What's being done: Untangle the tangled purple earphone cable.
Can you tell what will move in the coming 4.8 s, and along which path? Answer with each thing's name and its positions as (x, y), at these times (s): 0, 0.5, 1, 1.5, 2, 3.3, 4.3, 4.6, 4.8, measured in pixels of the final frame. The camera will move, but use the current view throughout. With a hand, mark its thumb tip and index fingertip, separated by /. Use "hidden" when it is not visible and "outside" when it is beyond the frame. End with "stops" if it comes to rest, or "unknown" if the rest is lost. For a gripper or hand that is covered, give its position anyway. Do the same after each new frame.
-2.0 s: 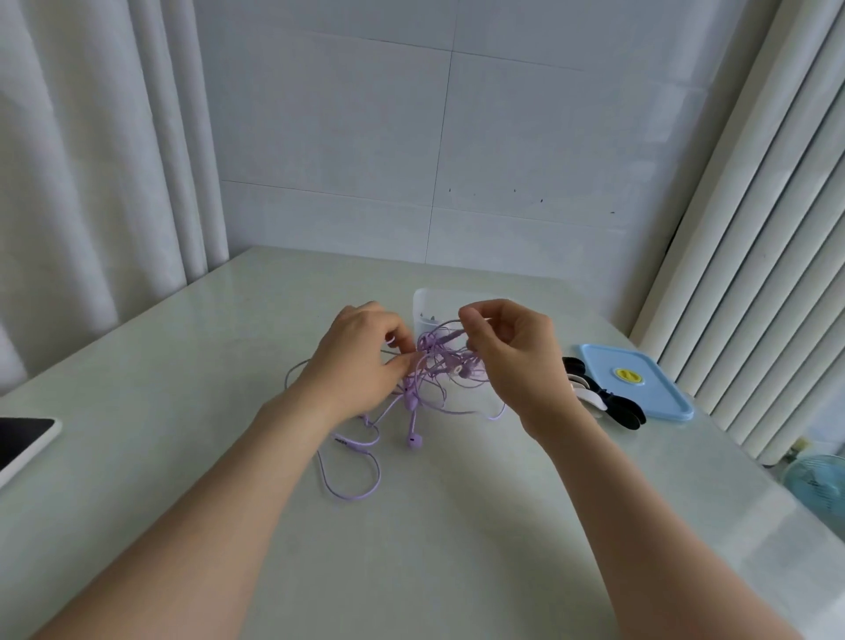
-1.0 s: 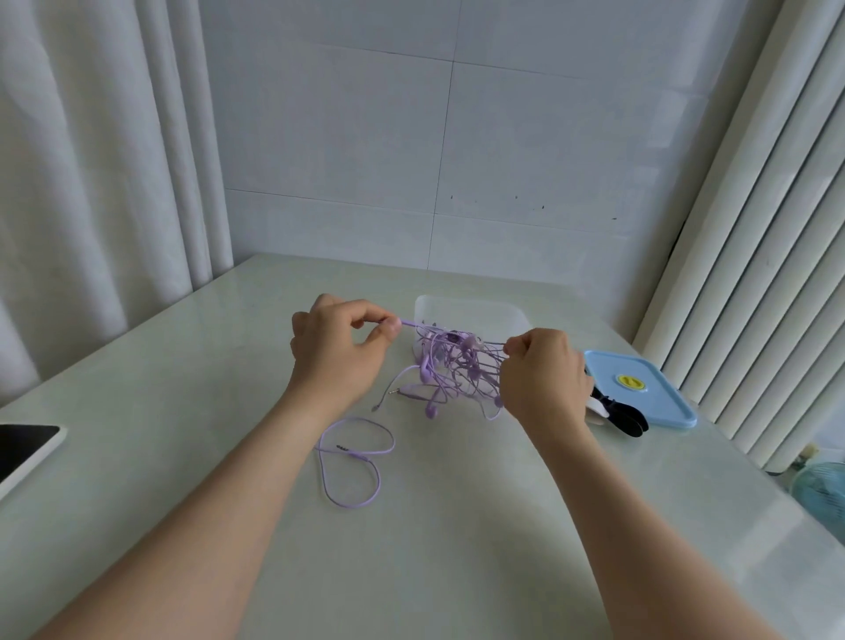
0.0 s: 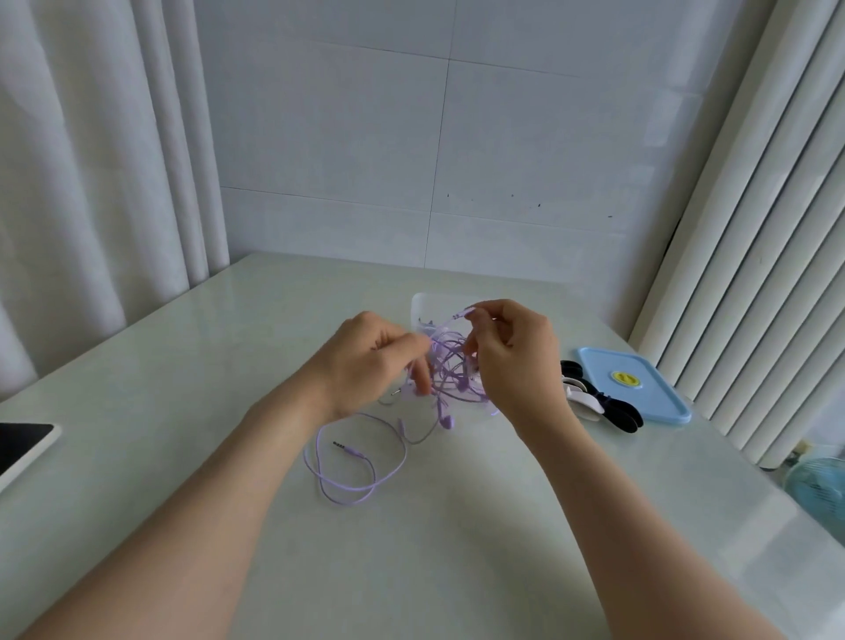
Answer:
tangled purple earphones: (446, 366) (438, 372) (395, 335) (395, 336) (406, 340) (410, 336) (381, 332) (405, 343) (422, 362)
left hand: (428, 335)/(432, 387) (442, 384)/(440, 326) (390, 357)/(372, 313) (387, 353)/(368, 350) (424, 369)/(426, 362) (423, 368)/(421, 343) (325, 333)/(345, 318) (338, 350)/(348, 322) (386, 336)/(408, 340)
right hand: (484, 318)/(465, 322) (469, 334)/(448, 322) (432, 334)/(437, 340) (456, 357)/(440, 364) (433, 346)/(449, 367) (449, 359)/(432, 369) (484, 321)/(474, 320) (522, 293)/(508, 300) (513, 297)/(499, 307)

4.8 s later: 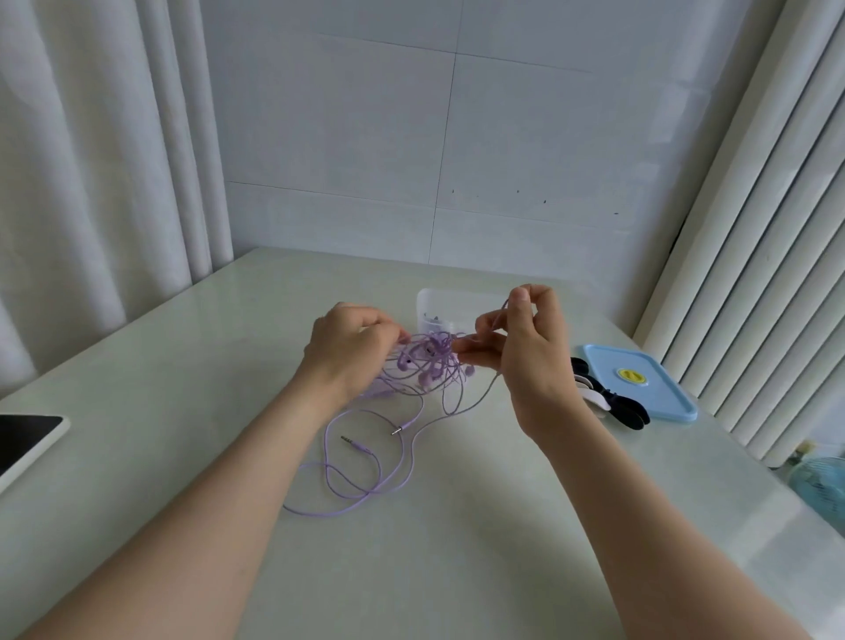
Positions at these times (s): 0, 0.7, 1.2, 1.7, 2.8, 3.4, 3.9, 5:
tangled purple earphones: (428, 358) (436, 377) (416, 365) (420, 356) (438, 345) (433, 353) (419, 363) (481, 322)
left hand: (392, 332)/(414, 335) (451, 388)/(420, 365) (433, 373)/(398, 347) (446, 372)/(403, 340) (431, 336)/(434, 318) (429, 327)/(420, 326) (402, 315)/(410, 315) (373, 314)/(383, 320)
right hand: (520, 293)/(506, 303) (474, 347)/(457, 328) (432, 364)/(450, 370) (454, 356)/(451, 368) (467, 328)/(464, 323) (468, 334)/(458, 330) (435, 348)/(434, 356) (531, 305)/(514, 317)

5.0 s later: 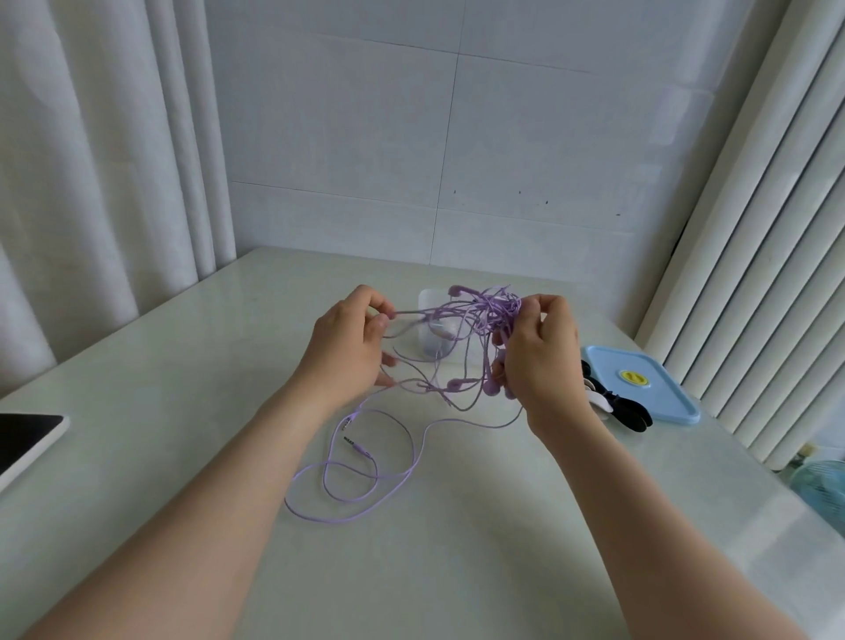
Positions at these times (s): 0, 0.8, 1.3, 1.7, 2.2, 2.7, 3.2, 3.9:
tangled purple earphones: (485, 323) (435, 345) (435, 343) (422, 333) (418, 333) (417, 338) (422, 338) (427, 339)
left hand: (375, 314)/(385, 320) (466, 317)/(453, 342) (424, 333)/(419, 355) (449, 329)/(435, 346) (423, 343)/(433, 338) (421, 339)/(422, 345) (385, 306)/(424, 335) (404, 315)/(430, 318)
right hand: (534, 306)/(518, 318) (471, 336)/(457, 353) (454, 337)/(452, 354) (453, 323)/(440, 343) (453, 325)/(440, 345) (457, 325)/(447, 340) (454, 339)/(450, 350) (448, 337)/(456, 357)

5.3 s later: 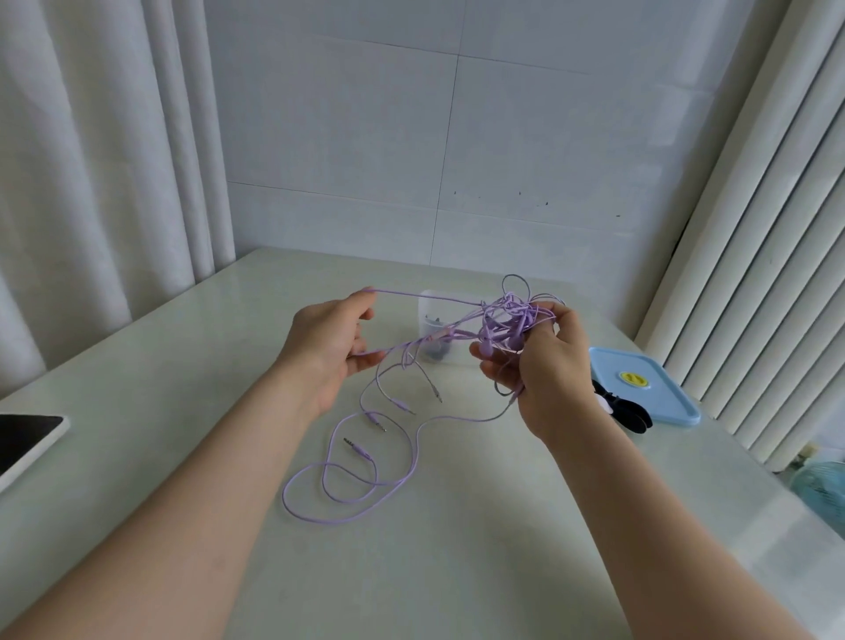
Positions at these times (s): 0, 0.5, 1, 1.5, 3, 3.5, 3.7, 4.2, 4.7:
tangled purple earphones: (504, 326) (507, 330) (497, 332) (479, 336) (472, 373) (449, 360) (452, 362) (451, 355) (434, 342)
left hand: (375, 295)/(370, 313) (369, 302)/(372, 306) (380, 349)/(364, 315) (379, 344)/(392, 342) (319, 336)/(349, 315) (349, 313)/(360, 306) (401, 340)/(396, 343) (439, 350)/(420, 376) (412, 333)/(412, 340)
right hand: (546, 327)/(528, 311) (543, 332)/(523, 312) (538, 342)/(514, 322) (519, 343)/(492, 334) (504, 343)/(485, 333) (487, 345)/(465, 333) (486, 344)/(469, 335) (478, 354)/(469, 337) (453, 347)/(452, 337)

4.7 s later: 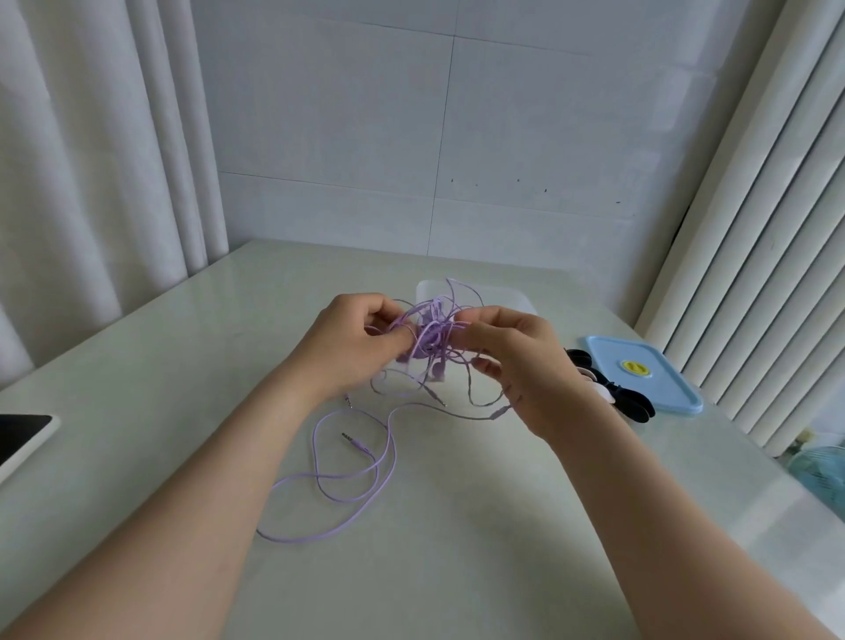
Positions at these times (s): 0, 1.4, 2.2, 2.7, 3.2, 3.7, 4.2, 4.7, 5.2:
tangled purple earphones: (433, 334) (423, 333) (399, 344) (408, 342) (418, 340) (419, 341) (425, 343) (425, 331) (429, 338)
left hand: (410, 324)/(410, 332) (402, 336)/(437, 324) (355, 346)/(390, 333) (368, 349)/(400, 334) (400, 330)/(421, 332) (399, 303)/(416, 329) (423, 326)/(424, 314) (423, 323)/(413, 301) (428, 326)/(421, 308)
right hand: (453, 339)/(452, 328) (447, 342)/(450, 328) (477, 345)/(459, 357) (434, 349)/(432, 350) (443, 339)/(447, 342) (440, 337)/(443, 345) (440, 331)/(453, 332) (448, 331)/(458, 314) (449, 331)/(450, 318)

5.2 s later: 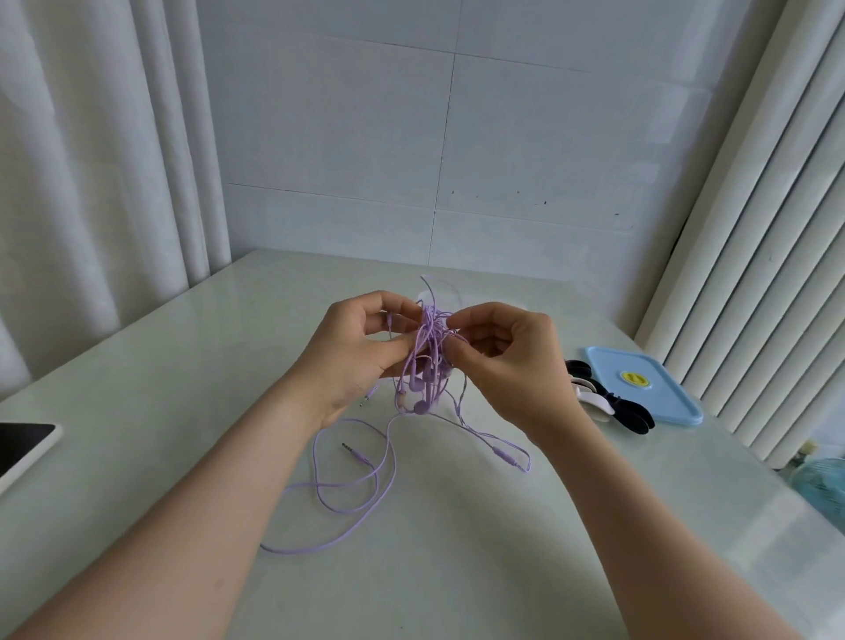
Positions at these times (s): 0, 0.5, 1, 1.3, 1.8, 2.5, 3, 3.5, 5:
tangled purple earphones: (429, 348) (434, 349) (440, 355) (434, 355) (435, 360) (436, 367) (430, 357) (434, 361) (426, 364)
left hand: (428, 337)/(421, 319) (426, 342)/(434, 327) (425, 340)/(434, 324) (422, 336)/(427, 326) (396, 302)/(401, 305) (370, 302)/(401, 284) (357, 292)/(367, 297) (426, 343)/(402, 328) (385, 285)/(387, 291)
right hand: (449, 342)/(450, 329) (450, 337)/(455, 331) (458, 331)/(457, 326) (453, 312)/(447, 333) (466, 347)/(459, 362) (471, 341)/(469, 368) (459, 339)/(466, 361) (457, 329)/(466, 345) (439, 371)/(473, 389)

